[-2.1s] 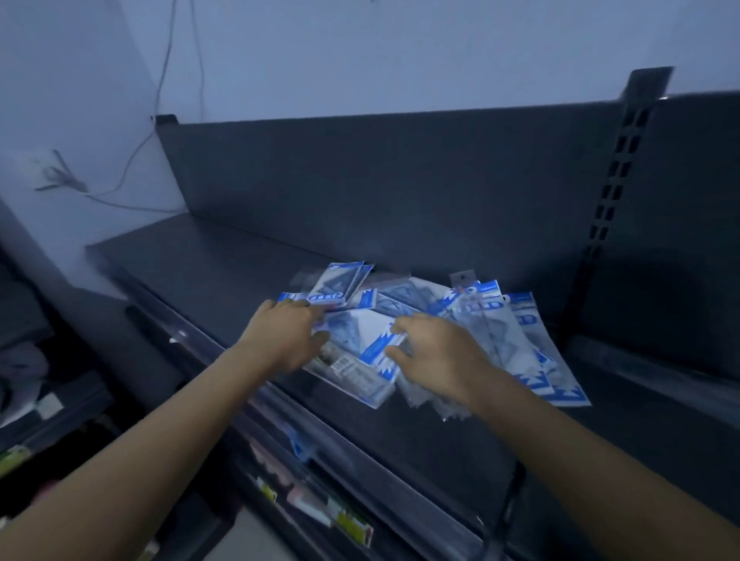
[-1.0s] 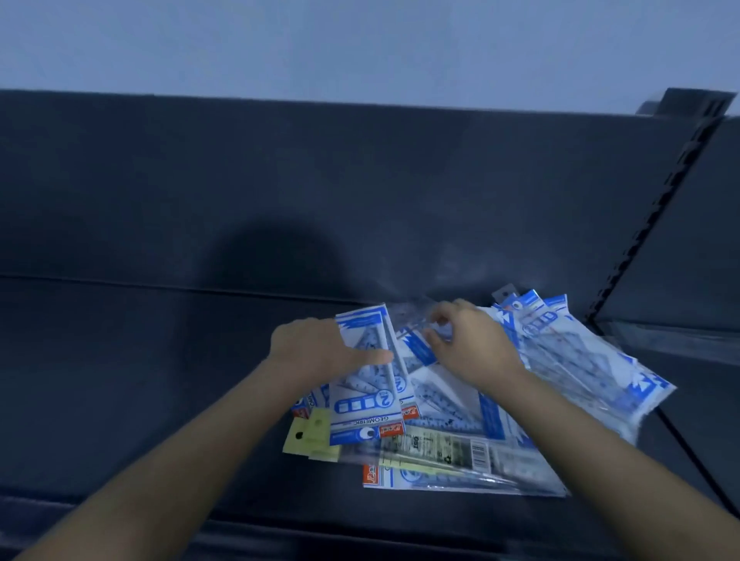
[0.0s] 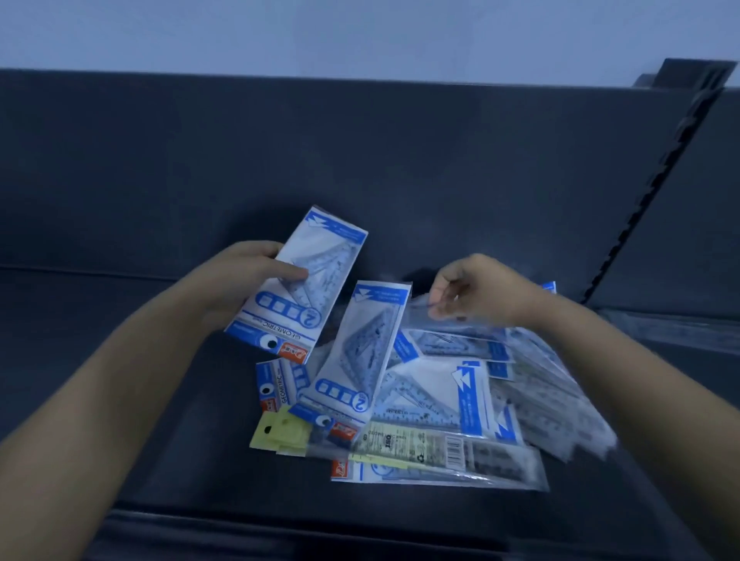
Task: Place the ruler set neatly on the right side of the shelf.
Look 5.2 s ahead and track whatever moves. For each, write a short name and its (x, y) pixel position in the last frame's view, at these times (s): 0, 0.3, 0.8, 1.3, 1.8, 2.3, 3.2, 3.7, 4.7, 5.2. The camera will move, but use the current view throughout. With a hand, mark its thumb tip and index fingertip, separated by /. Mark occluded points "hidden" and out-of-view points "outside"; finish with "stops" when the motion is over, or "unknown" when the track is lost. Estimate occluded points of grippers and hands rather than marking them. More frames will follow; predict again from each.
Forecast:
blue-and-white ruler set pack: (298, 286) (405, 262) (649, 287) (701, 316) outside outside outside outside stops
clear ruler in plain sleeve: (445, 317) (494, 317) (718, 348) (714, 341) hidden hidden hidden (690, 337) stops
left hand: (306, 275)/(314, 267) (420, 247)/(417, 257) (654, 285)/(662, 281) (720, 307)/(716, 306) outside outside outside outside (704, 556)/(544, 518) (389, 382)/(360, 351)
right hand: (432, 313)/(436, 309) (570, 322)/(568, 322) outside outside outside outside outside outside outside/(703, 420) (433, 404)/(422, 380)

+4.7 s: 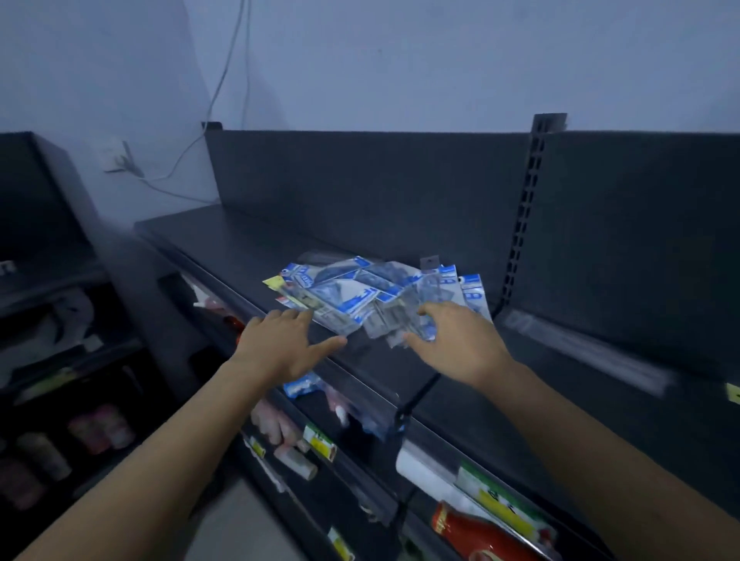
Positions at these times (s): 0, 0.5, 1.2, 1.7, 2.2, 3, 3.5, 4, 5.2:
blue-and-white ruler set pack: (335, 273) (335, 273) (316, 255) (314, 240) (367, 232) (738, 375) outside hidden hidden
blue-and-white ruler set pack: (343, 295) (343, 295) (343, 295) (351, 304) (397, 285) outside hidden hidden hidden
left hand: (345, 339)/(308, 310) (323, 278)/(324, 264) (321, 262)/(324, 253) (323, 242)/(327, 240) (378, 233)/(383, 229) outside outside unknown
right hand: (404, 330)/(415, 314) (329, 288)/(341, 285) (323, 300)/(348, 282) (345, 298)/(361, 287) (400, 277)/(398, 283) outside unknown

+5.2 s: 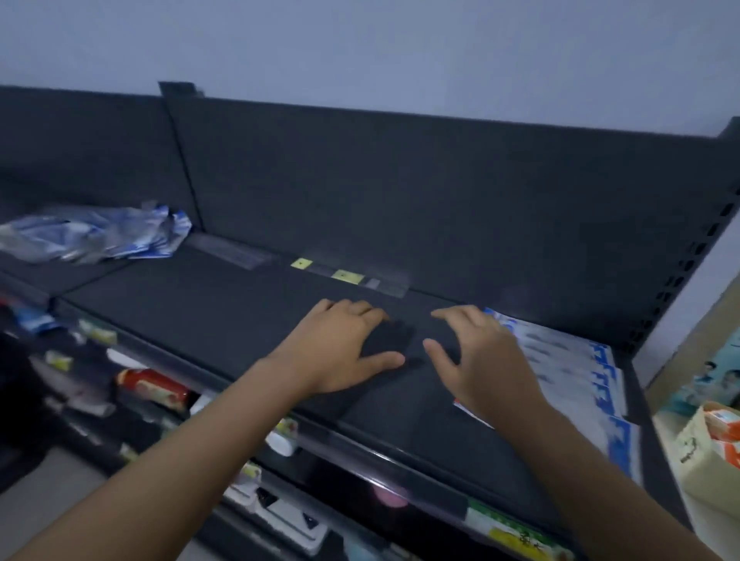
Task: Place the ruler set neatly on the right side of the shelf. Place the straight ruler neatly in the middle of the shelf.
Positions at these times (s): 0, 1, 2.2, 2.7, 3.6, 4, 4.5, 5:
straight ruler with yellow tag: (16, 243) (16, 243) (10, 219) (47, 220) (193, 288) (272, 288) (337, 267) (329, 262)
straight ruler with yellow tag: hidden hidden (37, 244) (81, 253) (230, 326) (301, 326) (302, 324) (294, 314)
left hand: (404, 353)/(392, 311) outside (13, 222)/(11, 219) (45, 231)/(53, 216) (187, 295)/(186, 281) (263, 290)/(265, 285) (313, 266)/(332, 261) (276, 301)/(292, 288)
right hand: (429, 344)/(434, 319) (0, 236)/(27, 226) (30, 231)/(27, 219) (56, 238)/(54, 234) (228, 321)/(217, 320) (307, 311)/(302, 310) (372, 288)/(368, 272) (292, 309)/(322, 304)

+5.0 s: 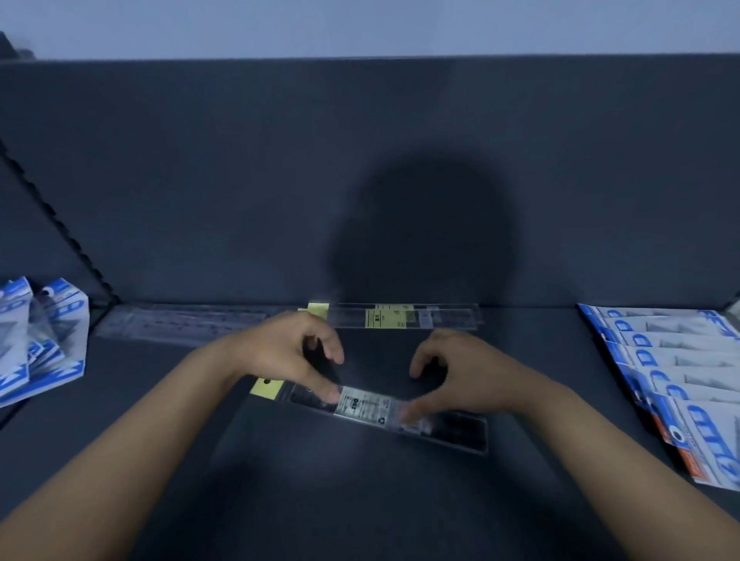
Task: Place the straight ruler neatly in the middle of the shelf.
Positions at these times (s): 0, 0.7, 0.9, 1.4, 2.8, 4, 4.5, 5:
straight ruler with yellow tag: (368, 407) (390, 321) (390, 322) (392, 320) (392, 320) (392, 320) (392, 320) hidden
straight ruler with yellow tag: outside outside outside outside outside outside (286, 407) (383, 328)
left hand: (336, 400)/(343, 365) (338, 333)/(364, 321) (337, 339)/(356, 319) (104, 369)/(89, 304) outside outside (221, 400)/(249, 358) (333, 337)/(339, 311)
right hand: (397, 420)/(410, 380) (453, 336)/(417, 320) (435, 342)/(427, 340) (169, 361)/(180, 313) outside outside (319, 505)/(355, 444) (437, 368)/(443, 328)

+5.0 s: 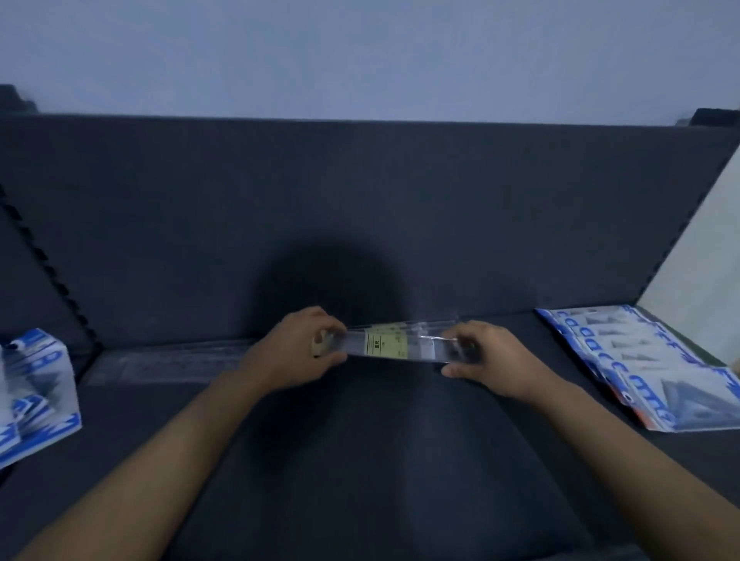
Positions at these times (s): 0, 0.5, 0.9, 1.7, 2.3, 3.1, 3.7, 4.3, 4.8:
straight ruler with yellow tag: hidden hidden hidden hidden hidden outside outside outside (1, 497)
clear ruler in plain sleeve: hidden hidden hidden hidden hidden hidden outside (3, 424) (3, 374)
left hand: (347, 356)/(346, 332) (360, 351)/(345, 336) (348, 335)/(306, 322) outside outside outside outside outside outside
right hand: (441, 371)/(439, 337) (421, 350)/(415, 328) (408, 348)/(401, 300) outside outside outside outside outside (2, 519)/outside

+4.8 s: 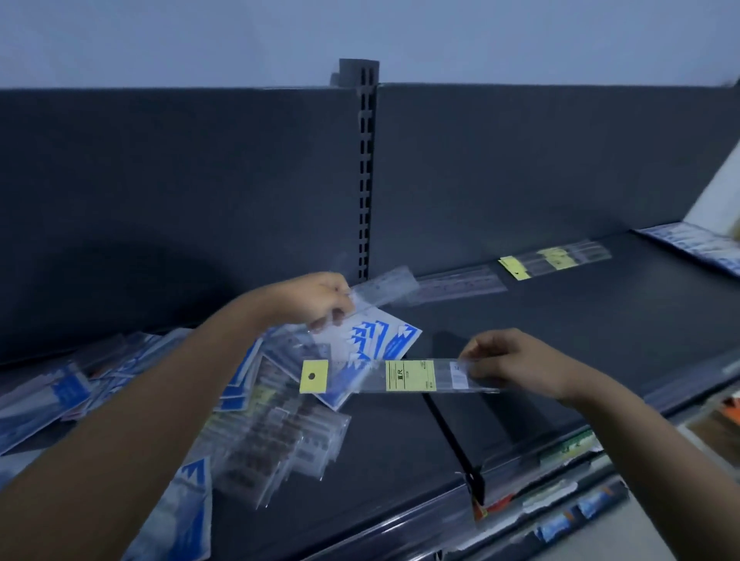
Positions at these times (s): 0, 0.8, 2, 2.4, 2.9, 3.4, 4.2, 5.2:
straight ruler with yellow tag: (409, 376) (522, 341) (522, 341) (522, 341) (543, 328) (601, 264) (618, 253) hidden
clear ruler in plain sleeve: (372, 294) (492, 285) (447, 293) (460, 292) (453, 294) stops
left hand: (346, 308)/(344, 310) (502, 284)/(493, 275) (426, 295)/(419, 293) (457, 297)/(448, 278) (508, 337)/(508, 330) (565, 272)/(564, 264) (538, 279)/(493, 265) (253, 372)/(280, 330)
right hand: (467, 369)/(462, 373) (541, 283)/(535, 267) (495, 284)/(499, 276) (518, 311)/(512, 294) (568, 339)/(569, 321) (602, 266)/(611, 257) (559, 270)/(548, 261) (320, 343)/(337, 337)

